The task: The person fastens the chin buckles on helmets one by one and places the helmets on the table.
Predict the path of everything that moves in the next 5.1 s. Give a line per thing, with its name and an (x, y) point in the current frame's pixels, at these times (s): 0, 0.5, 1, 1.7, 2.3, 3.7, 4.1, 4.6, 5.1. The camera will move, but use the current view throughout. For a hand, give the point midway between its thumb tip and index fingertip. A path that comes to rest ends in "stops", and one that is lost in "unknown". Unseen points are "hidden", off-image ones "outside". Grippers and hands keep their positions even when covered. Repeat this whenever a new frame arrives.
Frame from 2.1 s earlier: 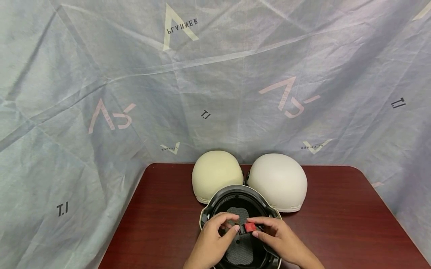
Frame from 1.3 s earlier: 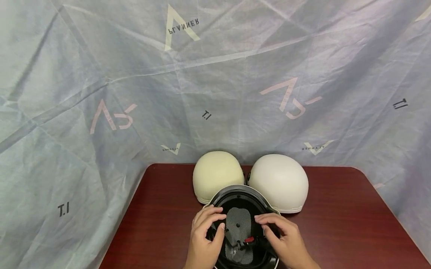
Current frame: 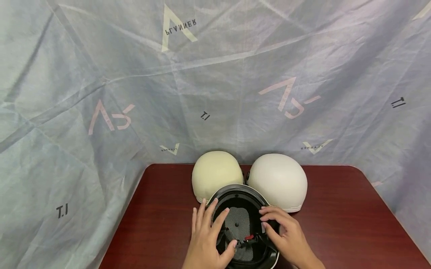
cream helmet with red chin buckle: (240, 229) (240, 227) (240, 226) (239, 227) (238, 227) (231, 226) stops
left hand: (236, 224) (230, 223) (214, 214) (199, 206) (203, 206) (203, 205) (204, 206) (205, 207) (208, 208)
right hand: (264, 222) (271, 208) (265, 211) (268, 209) (250, 227) (246, 231) (247, 230) (238, 246) (213, 254)

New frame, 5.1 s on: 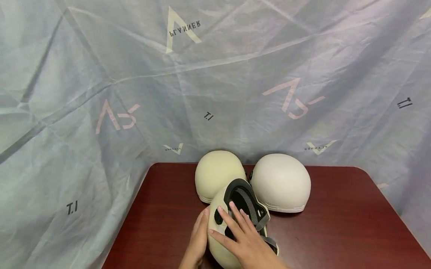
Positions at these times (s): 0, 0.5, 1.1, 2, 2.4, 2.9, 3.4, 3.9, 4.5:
cream helmet with red chin buckle: (238, 226) (238, 225) (230, 227) (242, 227) (247, 226) (248, 228) (250, 229) (249, 231) (240, 237)
left hand: (212, 207) (216, 210) (212, 210) (219, 212) (220, 210) (227, 213) (242, 223) (247, 225) (248, 226)
right hand: (217, 252) (223, 249) (237, 252) (248, 249) (257, 243) (272, 230) (277, 224) (278, 223) (261, 224)

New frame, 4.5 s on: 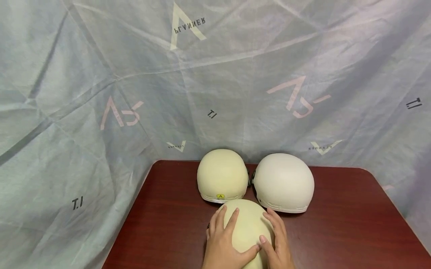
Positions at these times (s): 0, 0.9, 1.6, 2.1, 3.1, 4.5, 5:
cream helmet with red chin buckle: (242, 236) (232, 238) (224, 238) (214, 238) (207, 238) (176, 222) (172, 216)
left hand: (251, 225) (237, 244) (216, 239) (222, 249) (212, 248) (182, 227) (174, 221)
right hand: (264, 224) (247, 246) (238, 247) (228, 248) (220, 249) (186, 231) (182, 228)

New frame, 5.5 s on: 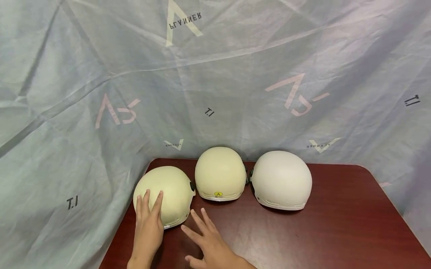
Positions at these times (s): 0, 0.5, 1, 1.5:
cream helmet with red chin buckle: (164, 197) (164, 189) (165, 182) (166, 178)
left hand: (163, 203) (168, 196) (170, 187) (169, 183)
right hand: (185, 241) (199, 242) (218, 237) (224, 238)

